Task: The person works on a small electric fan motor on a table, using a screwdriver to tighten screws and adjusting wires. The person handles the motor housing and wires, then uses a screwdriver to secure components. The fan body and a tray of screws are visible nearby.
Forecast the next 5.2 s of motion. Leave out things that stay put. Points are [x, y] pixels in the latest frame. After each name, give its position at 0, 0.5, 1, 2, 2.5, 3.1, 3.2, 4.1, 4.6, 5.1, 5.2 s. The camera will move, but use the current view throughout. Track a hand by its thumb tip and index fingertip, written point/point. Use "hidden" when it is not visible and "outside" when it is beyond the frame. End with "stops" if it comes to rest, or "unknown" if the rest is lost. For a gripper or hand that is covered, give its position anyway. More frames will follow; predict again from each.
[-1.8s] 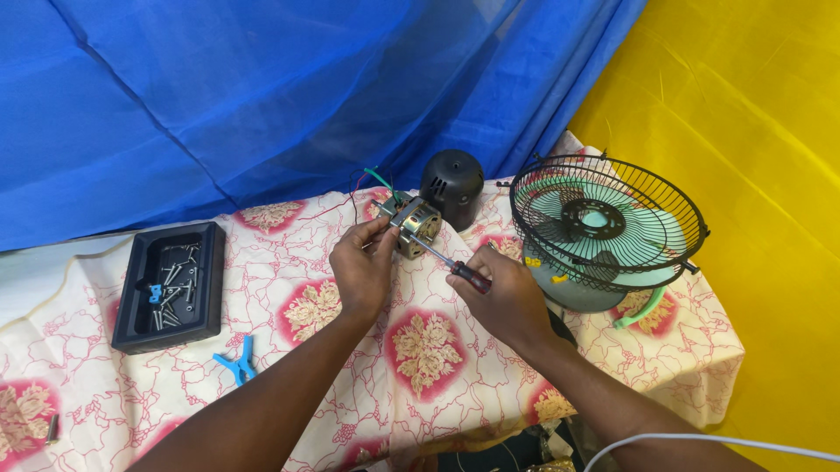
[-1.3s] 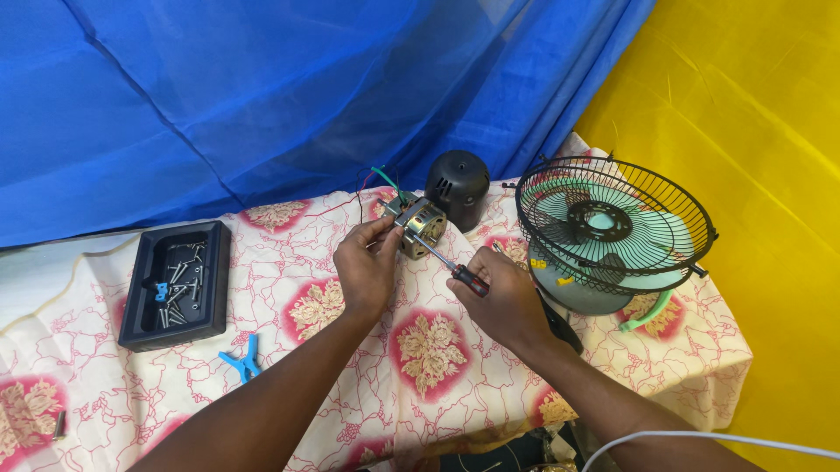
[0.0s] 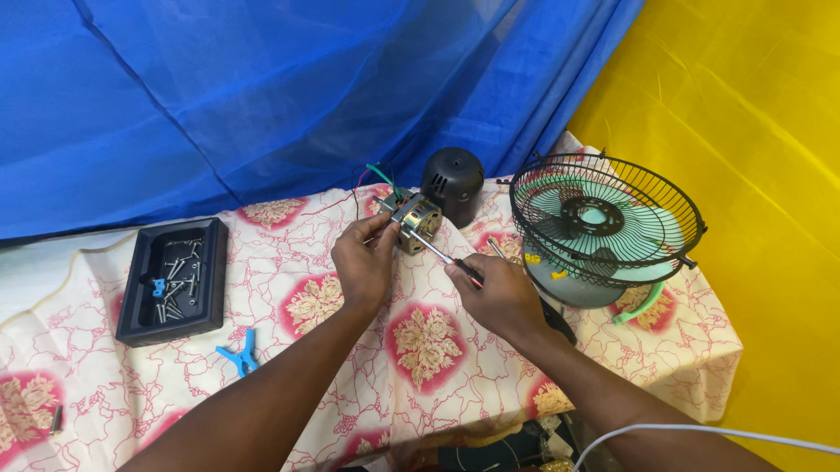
right hand: [449, 269]/[462, 278] [452, 268]/[467, 285] [456, 254]/[454, 292] [449, 278]/[470, 268] stops

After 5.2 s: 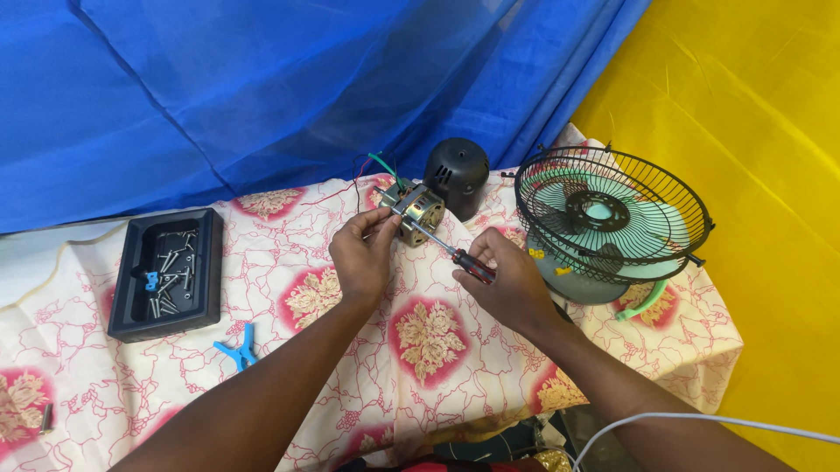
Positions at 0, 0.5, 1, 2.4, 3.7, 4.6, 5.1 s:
right hand: [454, 272]/[473, 260] [453, 275]/[472, 263] [455, 272]/[473, 257] [457, 269]/[475, 253] [455, 264]/[457, 270] [457, 256]/[460, 273] [452, 261]/[449, 277]

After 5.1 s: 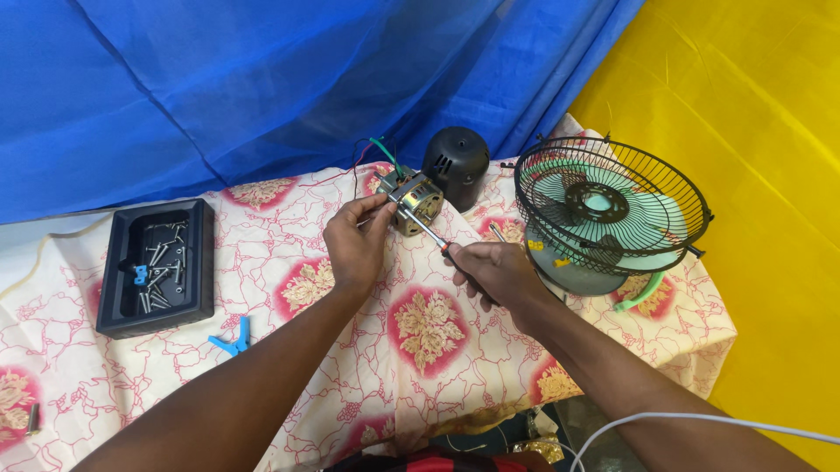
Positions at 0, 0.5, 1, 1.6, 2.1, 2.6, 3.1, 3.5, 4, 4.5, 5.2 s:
left hand: [392, 207]/[383, 196] [392, 206]/[383, 195] [411, 224]/[369, 174] [421, 217]/[381, 175] [416, 217]/[374, 175] [418, 217]/[376, 175] [419, 217]/[378, 196] stops
right hand: [453, 253]/[449, 269] [446, 259]/[448, 269] [451, 255]/[460, 231] [442, 253]/[436, 244] [436, 252]/[434, 233] [435, 250]/[438, 257] [442, 251]/[445, 262] [439, 257]/[452, 257] [438, 248]/[452, 247] [443, 263]/[454, 244] [441, 248]/[438, 267]

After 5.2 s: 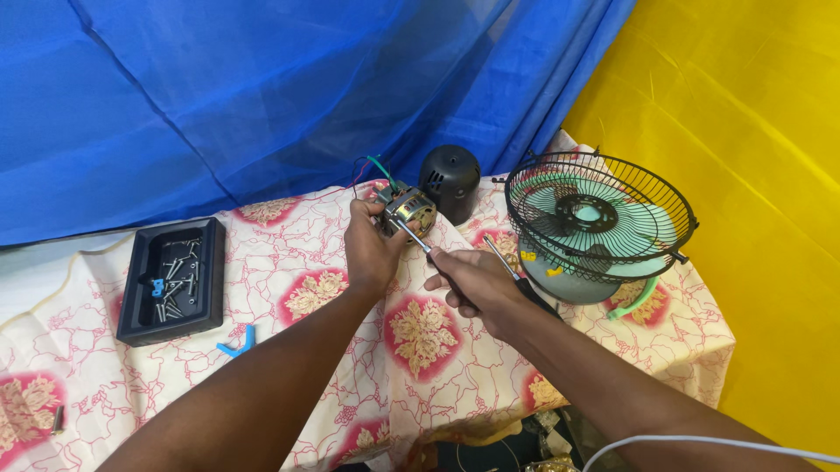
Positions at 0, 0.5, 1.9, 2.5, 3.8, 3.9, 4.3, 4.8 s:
red and black screwdriver: [433, 256] [430, 258] [443, 254] [470, 266] [457, 260] [457, 260] [456, 261] [460, 271]
left hand: [417, 223]/[379, 211] [416, 220]/[380, 211] [425, 231]/[381, 196] [419, 237]/[385, 189] [205, 262]/[188, 266] [204, 264]/[180, 266] [197, 264]/[177, 260] [211, 208]/[200, 216]
right hand: [434, 255]/[433, 273] [436, 256]/[423, 253] [434, 263]/[441, 265] [467, 290]/[479, 270] [448, 291]/[458, 266] [449, 292]/[459, 267] [449, 295]/[457, 270] [451, 280]/[461, 256]

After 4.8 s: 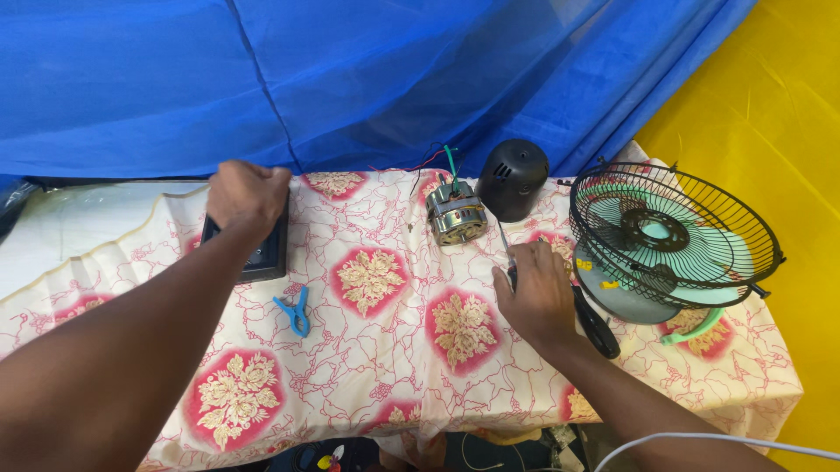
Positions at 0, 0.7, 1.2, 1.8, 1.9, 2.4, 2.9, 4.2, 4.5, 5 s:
red and black screwdriver: [511, 264] [523, 278] stops
small metal screw: hidden [479, 213] [492, 253] [488, 234] [488, 230] [485, 214] [485, 195] [480, 211] [474, 203] [476, 211]
left hand: [280, 172]/[270, 178] [478, 219]/[477, 234] [485, 250]/[486, 258] [456, 198]/[452, 215] [437, 180]/[434, 199] [448, 189]/[432, 200] [420, 197]/[416, 216] [451, 200]/[439, 208] [451, 201]/[440, 204] [455, 201]/[447, 200]
right hand: [497, 273]/[511, 250] [486, 229]/[475, 217] [499, 259]/[493, 249] [523, 231]/[526, 237] [526, 225]/[531, 228] [485, 221]/[486, 218] [489, 191]/[491, 188] [479, 218]/[481, 212] [479, 210]/[480, 201] [480, 220]/[480, 197]

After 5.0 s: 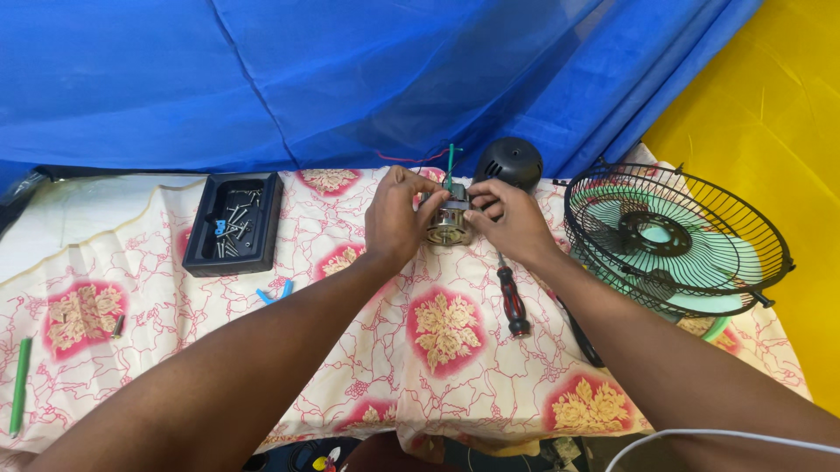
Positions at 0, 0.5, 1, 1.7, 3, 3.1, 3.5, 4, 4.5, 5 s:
small metal screw: [466, 207] [473, 190] [471, 192] stops
left hand: [442, 196]/[435, 195] [472, 184]/[463, 169] [382, 130]/[383, 150] [465, 220]/[441, 174] stops
right hand: [469, 217]/[470, 194] [477, 196]/[474, 184] [495, 151]/[492, 153] [471, 195]/[471, 191] [475, 197]/[476, 195] [475, 198]/[475, 195] [473, 196]/[477, 193] [477, 197]/[472, 189] [474, 192]/[478, 205] [474, 196]/[478, 206]

